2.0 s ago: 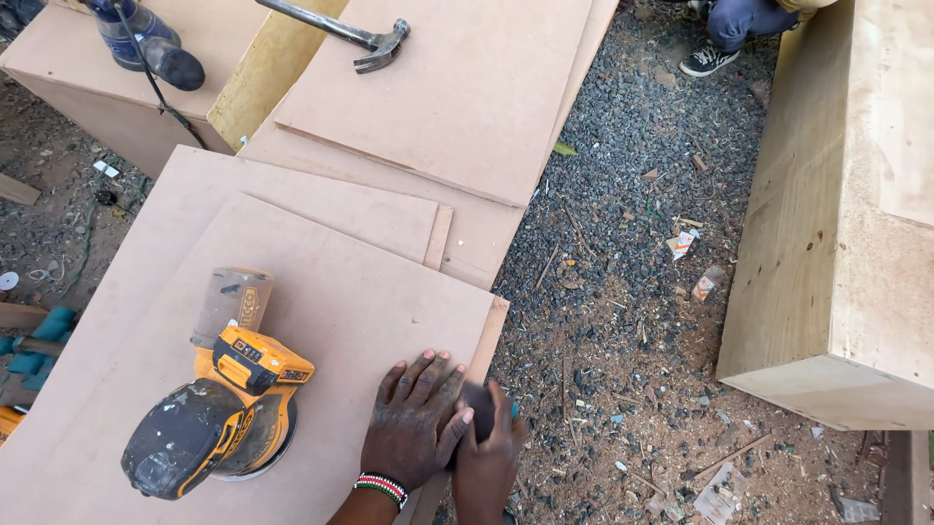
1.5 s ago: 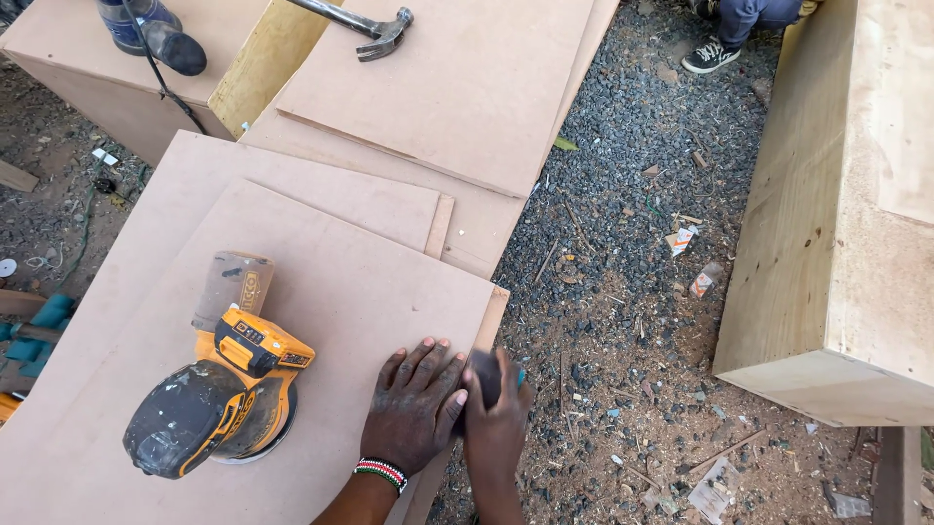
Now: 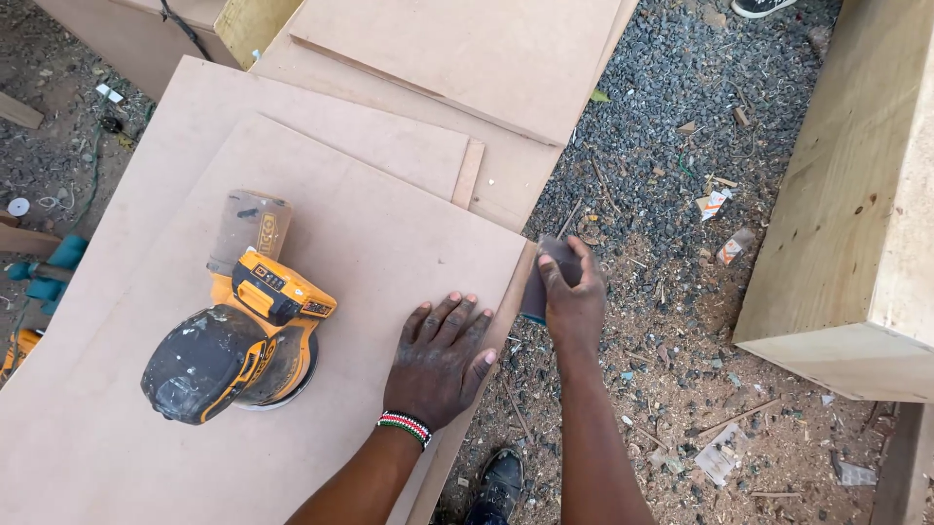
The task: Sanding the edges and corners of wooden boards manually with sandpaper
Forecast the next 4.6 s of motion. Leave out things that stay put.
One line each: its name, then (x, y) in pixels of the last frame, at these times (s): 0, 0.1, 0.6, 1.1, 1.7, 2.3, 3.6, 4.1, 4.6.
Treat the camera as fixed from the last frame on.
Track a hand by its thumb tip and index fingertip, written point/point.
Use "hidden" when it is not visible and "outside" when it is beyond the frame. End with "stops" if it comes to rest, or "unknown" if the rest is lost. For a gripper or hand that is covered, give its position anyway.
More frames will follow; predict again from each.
dark sandpaper block: (550, 274) (536, 284) (522, 308) (543, 258) (519, 309) (507, 351) (529, 271) (505, 343) (494, 358)
left hand: (497, 351)/(489, 314) (496, 351)/(488, 314) (497, 353)/(487, 314) (498, 353)/(489, 314) (495, 352)/(487, 314) (492, 353)/(490, 312) (489, 352)/(487, 310) (476, 345)/(487, 309) (462, 341)/(487, 307)
right hand: (549, 260)/(572, 239) (532, 270)/(559, 248) (518, 294)/(547, 273) (534, 241)/(561, 219) (511, 297)/(542, 273) (499, 334)/(521, 315) (529, 258)/(545, 238) (492, 334)/(519, 309) (477, 349)/(509, 330)

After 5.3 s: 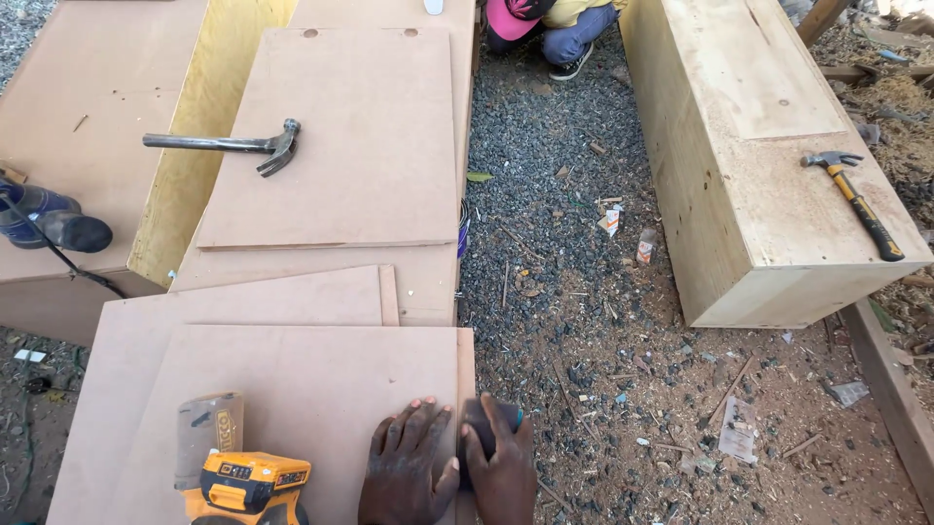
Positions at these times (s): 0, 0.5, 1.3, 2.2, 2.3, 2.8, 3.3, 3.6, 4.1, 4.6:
dark sandpaper block: (483, 427) (474, 353) (472, 354) (478, 443) (476, 462) (479, 360) (483, 331) outside (484, 497) (486, 390)
left hand: (456, 466)/(450, 410) (452, 449)/(448, 410) (457, 455)/(447, 410) (449, 448)/(450, 408) (450, 449)/(450, 409) (440, 455)/(449, 411) (438, 457)/(448, 410) (440, 454)/(450, 409) (432, 457)/(442, 422) outside
right hand: (469, 426)/(490, 394) (461, 344)/(474, 325) (460, 348)/(475, 329) (460, 438)/(476, 410) (459, 456)/(481, 428) (464, 363)/(485, 351) (466, 334)/(489, 323) outside (463, 486)/(489, 467) (477, 375)/(489, 363)

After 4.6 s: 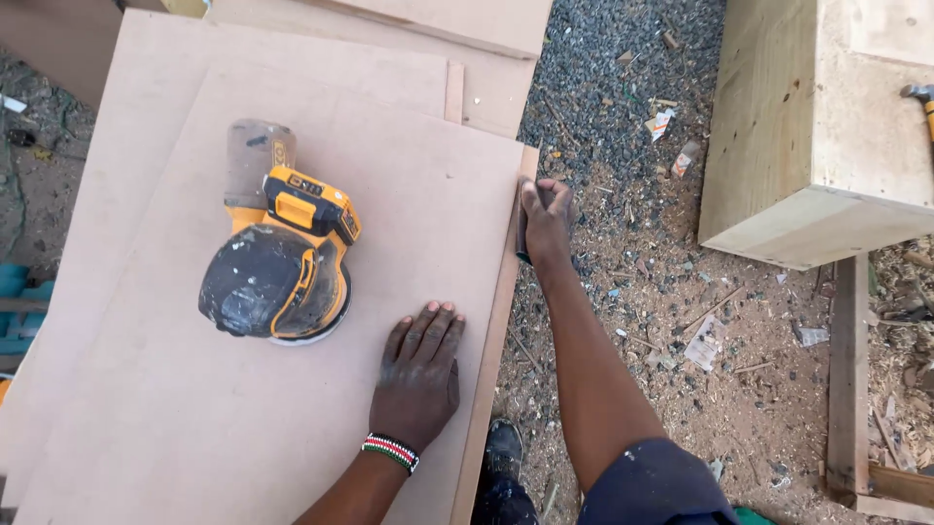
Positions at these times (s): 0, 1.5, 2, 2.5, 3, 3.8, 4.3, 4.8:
dark sandpaper block: (533, 216) (561, 215) (552, 401) (513, 364) (509, 369) (494, 391) (509, 320) (490, 449)
left hand: (446, 364)/(462, 319) (457, 352)/(458, 321) (451, 353)/(458, 317) (449, 395)/(433, 352) (464, 408)/(435, 365) (449, 404)/(436, 366) stops
right hand: (531, 196)/(540, 193) (543, 224)/(529, 173) (540, 362)/(532, 336) (506, 348)/(524, 325) (501, 356)/(520, 347) (486, 382)/(512, 366) (504, 317)/(525, 306) (478, 438)/(499, 420)

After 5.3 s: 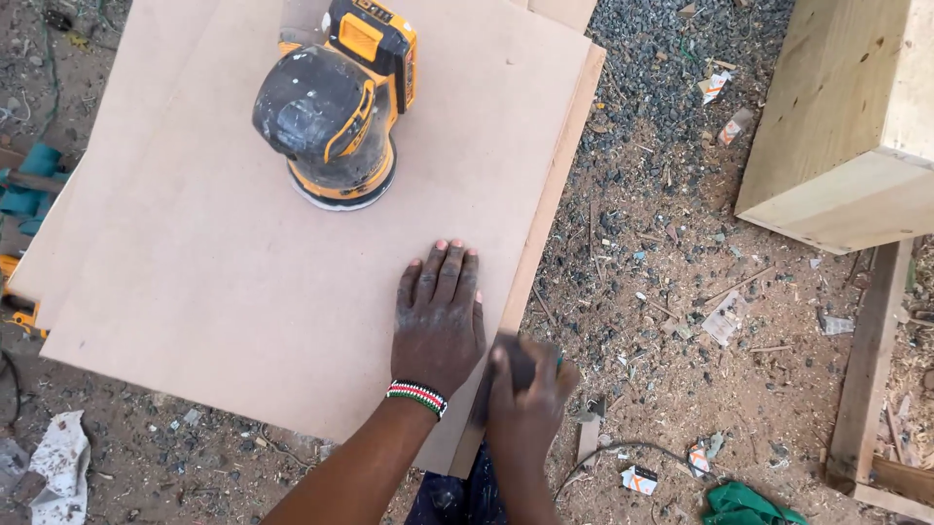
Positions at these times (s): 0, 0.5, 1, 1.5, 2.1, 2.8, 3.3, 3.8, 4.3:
dark sandpaper block: (509, 372) (503, 413) (539, 281) (562, 200) (531, 409) (495, 413) (532, 339) (497, 434) (505, 399)
MDF board with wooden edge strip: (339, 181) (339, 181) (339, 181) (339, 181) (339, 181) (339, 181) (339, 181) (355, 194) (349, 198)
left hand: (475, 290)/(472, 256) (490, 296)/(476, 254) (487, 294)/(475, 253) (484, 292)/(474, 258) (462, 335)/(462, 300) (452, 362)/(445, 319) (427, 451)/(362, 437) (423, 437)/(441, 448) (425, 438)/(440, 449)
right hand: (499, 348)/(526, 339) (497, 379)/(520, 363) (530, 265)/(548, 253) (555, 196)/(577, 184) (526, 394)/(555, 374) (489, 398)/(516, 377) (515, 324)/(571, 305) (482, 421)/(535, 392) (493, 393)/(541, 371)

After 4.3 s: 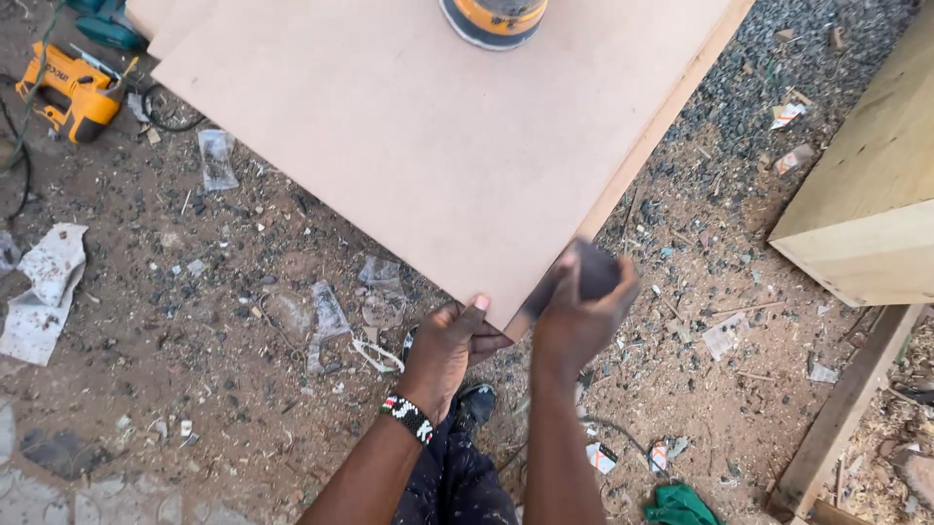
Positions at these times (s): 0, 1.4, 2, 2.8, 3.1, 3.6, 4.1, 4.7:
dark sandpaper block: (575, 280) (615, 221) (609, 232) (582, 249) (590, 239) (555, 316) (630, 186) (626, 190)
MDF board with wooden edge strip: (467, 51) (450, 59) (452, 61) (454, 26) (454, 15) (450, 25) (461, 28) (454, 30)
left hand: (485, 297)/(489, 317) (490, 293)/(500, 312) (489, 299)/(501, 310) (510, 253)/(518, 275) (518, 247)/(525, 266) (499, 268)/(506, 283) (499, 289)/(492, 327) (561, 185)/(565, 161)
right hand: (568, 269)/(618, 264) (603, 218)/(651, 214) (598, 224)/(643, 218) (578, 227)/(619, 219) (589, 219)/(628, 213) (556, 298)/(595, 293) (626, 170)/(666, 168) (619, 172)/(657, 174)

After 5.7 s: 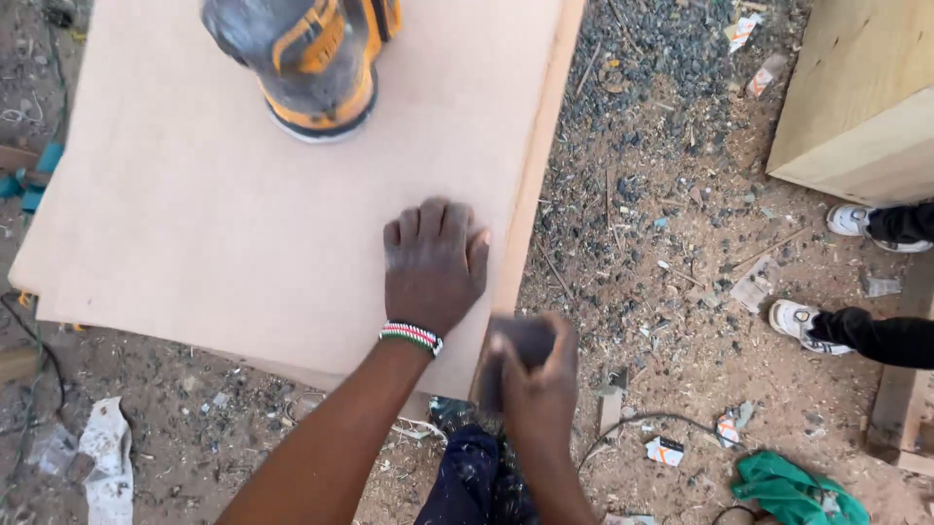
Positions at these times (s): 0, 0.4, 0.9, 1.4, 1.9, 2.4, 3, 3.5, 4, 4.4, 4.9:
dark sandpaper block: (515, 357) (513, 330) (536, 231) (529, 242) (543, 181) (553, 144) (536, 329) (519, 421) (513, 371) (529, 250) (556, 243)
MDF board with wooden edge strip: (309, 124) (332, 132) (341, 142) (324, 146) (292, 131) stops
left hand: (483, 244)/(461, 236) (485, 231)/(465, 205) (487, 232)/(469, 204) (486, 234)/(468, 204) (488, 232)/(468, 200) (496, 238)/(471, 187) (511, 249)/(472, 180) (506, 310)/(479, 240) (488, 297)/(477, 245) (487, 297)/(481, 247) (480, 293)/(482, 255)
right hand: (498, 337)/(546, 307) (503, 299)/(552, 274) (552, 184)/(549, 171) (527, 235)/(554, 207) (526, 179)/(564, 159) (544, 136)/(565, 131) (535, 281)/(517, 313) (539, 369)/(523, 350) (518, 342)/(560, 308) (535, 228)/(559, 233) (544, 236)/(579, 226)

